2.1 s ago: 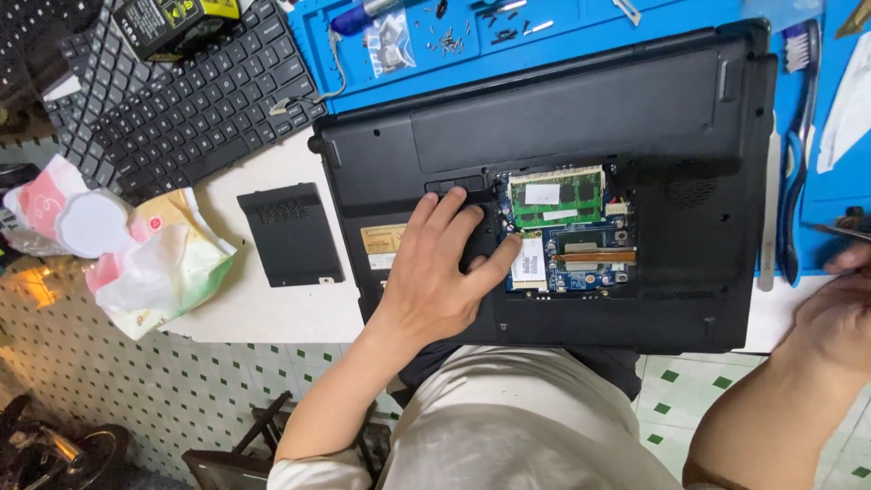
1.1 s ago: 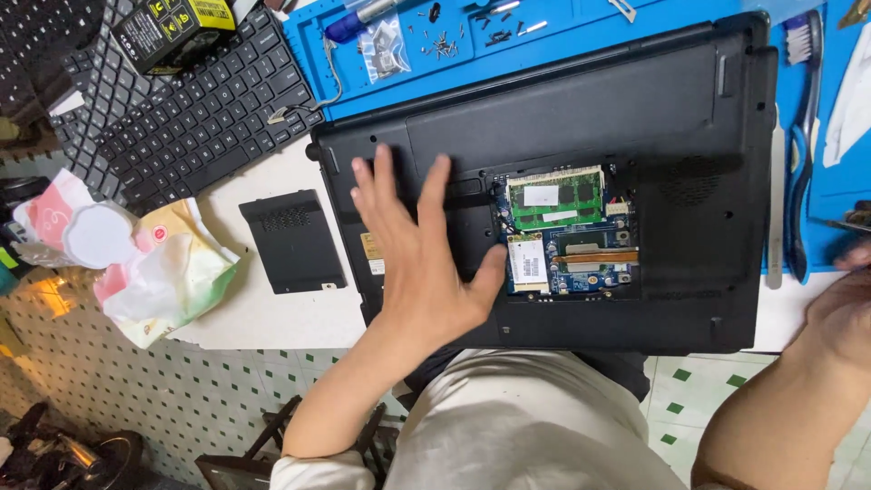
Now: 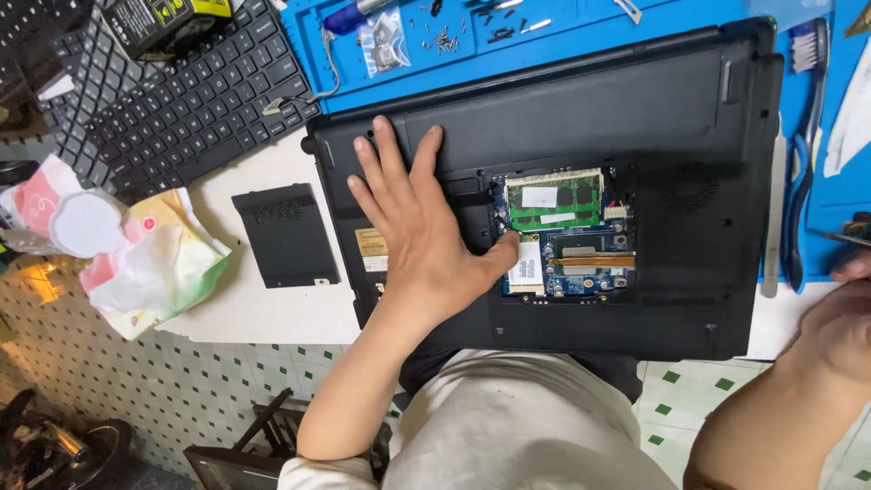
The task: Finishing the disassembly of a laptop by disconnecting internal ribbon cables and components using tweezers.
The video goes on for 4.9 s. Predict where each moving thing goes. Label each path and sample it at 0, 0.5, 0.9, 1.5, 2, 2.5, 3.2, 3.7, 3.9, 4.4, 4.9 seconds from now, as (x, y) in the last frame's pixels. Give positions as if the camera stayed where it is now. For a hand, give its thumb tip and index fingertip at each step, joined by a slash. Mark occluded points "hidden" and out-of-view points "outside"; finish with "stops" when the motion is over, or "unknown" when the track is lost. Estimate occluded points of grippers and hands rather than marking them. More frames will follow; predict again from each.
black metal tweezers: (856, 235) outside outside outside outside (623, 269) (570, 252) (562, 249) (558, 250) (560, 250) (599, 258)
left hand: (513, 237)/(435, 133) (535, 264)/(437, 150) (542, 269)/(448, 151) (541, 272)/(457, 156) (489, 242)/(491, 216) (488, 245)/(491, 223) (488, 238)/(492, 224) (488, 238)/(492, 225) (490, 237)/(496, 219) (526, 224)/(516, 231) (540, 230)/(518, 240)

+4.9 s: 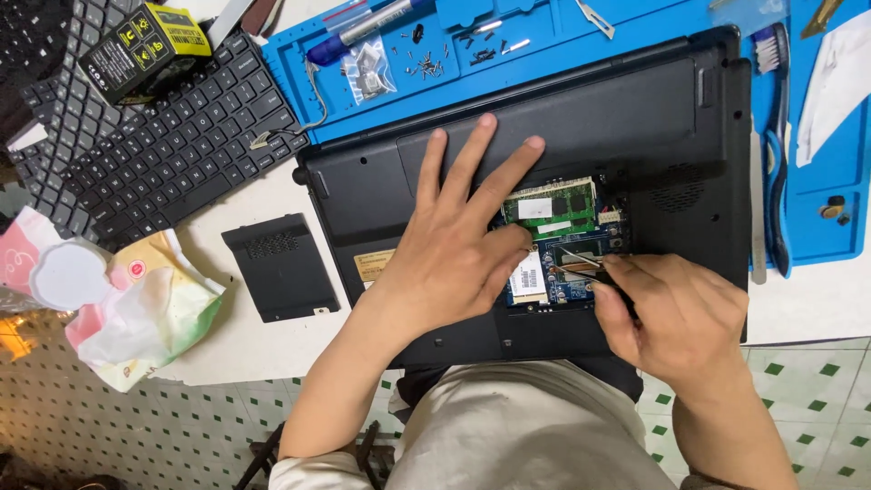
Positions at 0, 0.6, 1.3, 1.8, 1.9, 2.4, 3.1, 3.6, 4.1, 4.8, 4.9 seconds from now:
black metal tweezers: (593, 267) (602, 268) (600, 266) (597, 265) (595, 265) (593, 280) (561, 308) (556, 304) (558, 303) (584, 263) (574, 261)
left hand: (534, 245)/(514, 256) (517, 237)/(508, 246) (534, 238)/(517, 248) (533, 238)/(516, 256) (532, 238)/(515, 256) (523, 241)/(501, 187) (526, 242)/(505, 125) (524, 242)/(505, 124) (525, 241)/(504, 122) (513, 326)/(501, 297) (513, 326)/(501, 296)
right hand: (598, 288)/(610, 263) (608, 289)/(621, 265) (604, 285)/(615, 261) (599, 283)/(613, 260) (599, 283)/(613, 259) (590, 283)/(589, 264) (583, 247)/(540, 253) (593, 238)/(537, 252) (604, 240)/(535, 252) (609, 257)/(608, 257) (610, 236)/(597, 254)

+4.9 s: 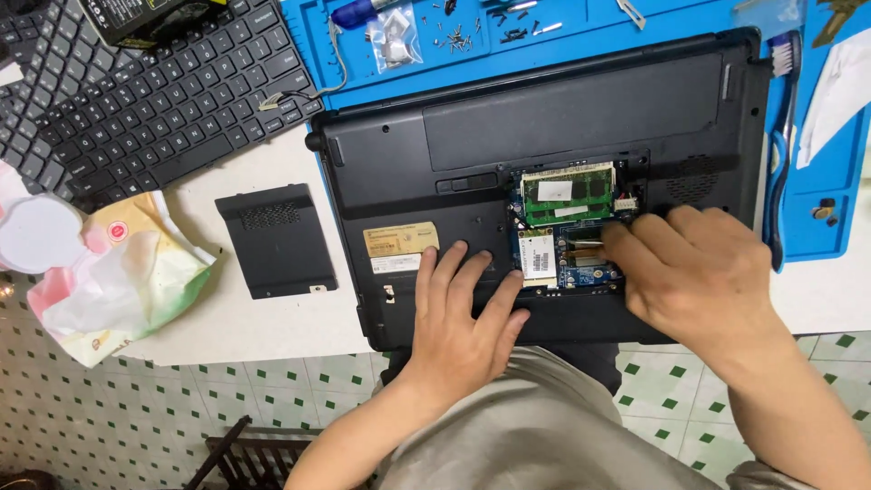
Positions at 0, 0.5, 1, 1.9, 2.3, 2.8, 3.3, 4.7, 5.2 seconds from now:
black metal tweezers: (591, 245) (573, 232) (568, 232) (590, 223) (589, 223) (610, 203) (616, 201) hidden hidden
left hand: (526, 307)/(516, 276) (539, 306)/(535, 256) (545, 296)/(546, 242) (555, 291)/(549, 234) (552, 296)/(550, 238) (520, 216)/(534, 204) (534, 230)/(534, 160) (553, 222)/(535, 233) (568, 224)/(548, 225)
right hand: (629, 220)/(614, 238) (591, 216)/(599, 240) (577, 219)/(602, 241) (613, 234)/(603, 211) (613, 230)/(603, 210) (631, 216)/(626, 192) (636, 213)/(630, 192) unknown

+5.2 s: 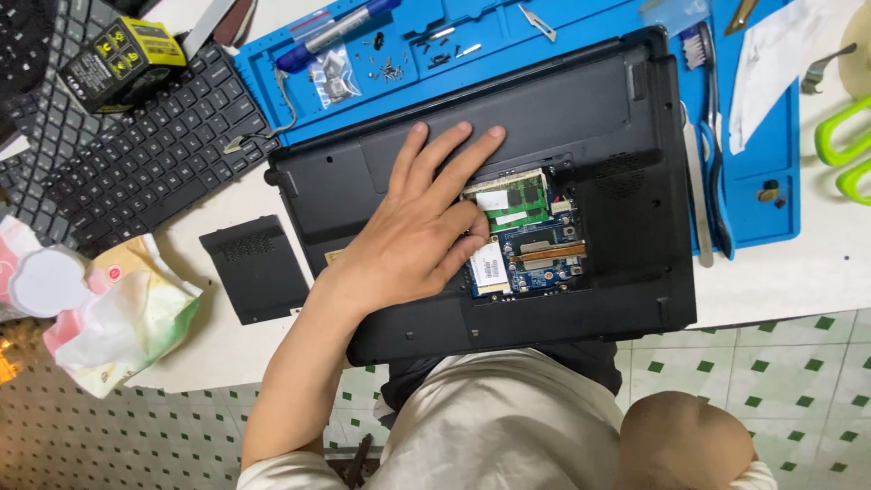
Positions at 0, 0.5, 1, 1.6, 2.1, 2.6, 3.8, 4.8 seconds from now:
black metal tweezers: hidden (844, 460) (821, 315) (807, 225) (805, 216) (815, 199) (536, 212) (586, 227)
left hand: (493, 231)/(475, 233) (484, 239)/(467, 245) (482, 235)/(468, 245) (487, 238)/(470, 238) (480, 228)/(463, 243) (486, 228)/(472, 244) (479, 217)/(463, 233) (475, 230)/(466, 245)

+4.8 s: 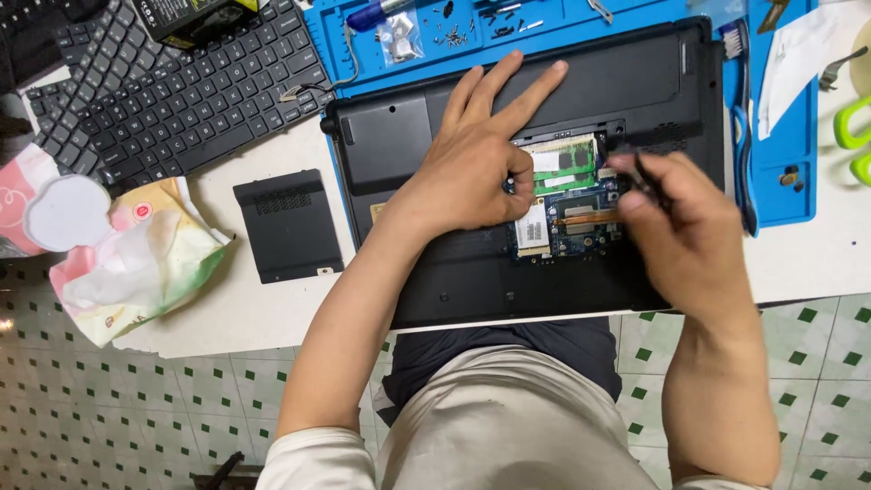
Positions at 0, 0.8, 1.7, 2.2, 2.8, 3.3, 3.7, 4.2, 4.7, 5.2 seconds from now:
black metal tweezers: (645, 182) (587, 242) (551, 197) (551, 193) (551, 192) (672, 186) (763, 181) (765, 150) (789, 100) (814, 111)
left hand: (526, 194)/(518, 206) (526, 193)/(513, 203) (531, 193)/(514, 204) (528, 187)/(513, 200) (533, 181)/(522, 191) (519, 191)/(529, 191) (534, 186)/(525, 200) stops
right hand: (627, 194)/(615, 158) (596, 249)/(586, 239) (580, 242)/(566, 228) (597, 240)/(571, 226) (583, 234)/(571, 222) (673, 241)/(645, 206) (756, 182)/(773, 169) (757, 165)/(774, 137) (805, 123)/(804, 90) (799, 104)/(793, 89)

